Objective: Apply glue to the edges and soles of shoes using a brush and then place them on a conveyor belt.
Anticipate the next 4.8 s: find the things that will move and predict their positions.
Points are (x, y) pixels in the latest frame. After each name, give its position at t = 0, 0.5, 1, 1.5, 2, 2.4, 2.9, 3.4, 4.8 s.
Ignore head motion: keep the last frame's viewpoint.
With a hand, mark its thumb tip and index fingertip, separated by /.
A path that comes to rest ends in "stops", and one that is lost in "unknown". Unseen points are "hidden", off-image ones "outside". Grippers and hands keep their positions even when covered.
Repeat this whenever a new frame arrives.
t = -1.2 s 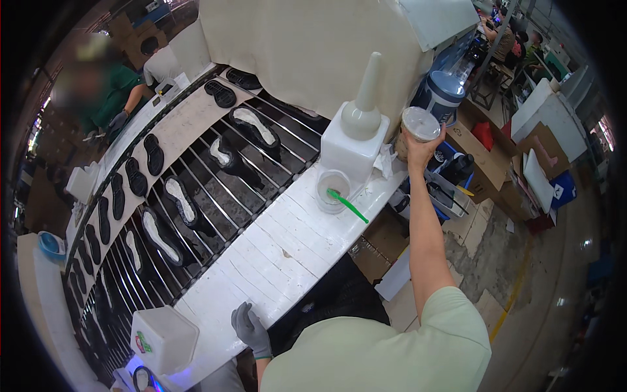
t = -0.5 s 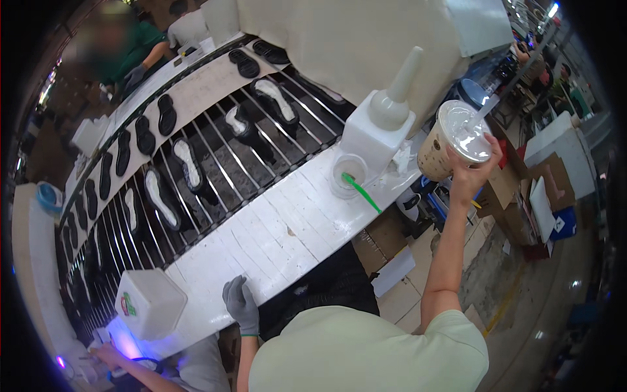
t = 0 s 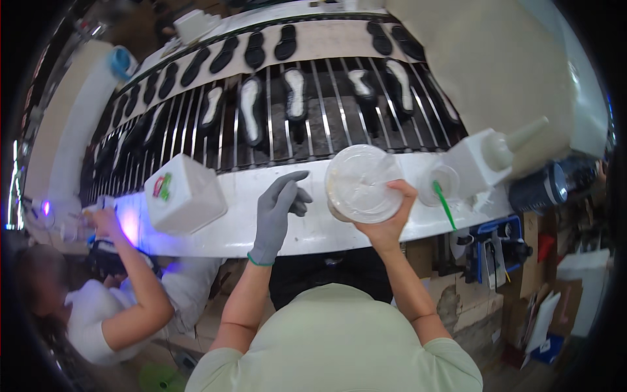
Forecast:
lidded plastic drink cup with straw: (362, 184) (324, 193) (324, 193) (324, 193) (324, 193) (324, 193) (328, 186) (335, 187) (339, 191)
crumpled white tissue: (482, 200) (482, 200) (480, 205) (359, 164) (315, 182) (349, 164) (325, 205) (303, 191) (350, 171)
left hand: (291, 182)/(303, 174) (261, 188)/(281, 185) (268, 191)/(287, 188) (284, 198)/(287, 188) (295, 204)/(297, 199) (295, 202)/(298, 199) (302, 203)/(305, 202) (304, 203)/(312, 199) (323, 195)/(318, 201)
right hand: (341, 219)/(389, 183) (375, 227)/(379, 193) (485, 199)/(486, 198) (363, 175)/(364, 152) (320, 180)/(310, 176) (355, 170)/(348, 163) (333, 218)/(326, 204) (333, 215)/(309, 190) (347, 167)/(355, 155)

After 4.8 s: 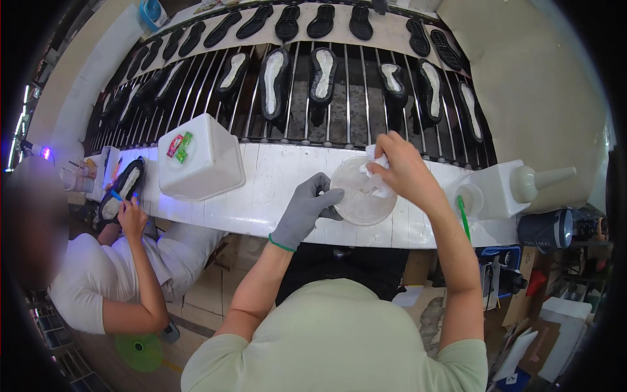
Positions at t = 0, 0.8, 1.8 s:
crumpled white tissue: (374, 172) (382, 185) (356, 217)
left hand: (342, 191)/(334, 195) (358, 167)/(351, 173) (359, 163)/(355, 171)
right hand: (372, 166)/(382, 157) (399, 196)/(384, 181) (382, 232)/(370, 213)

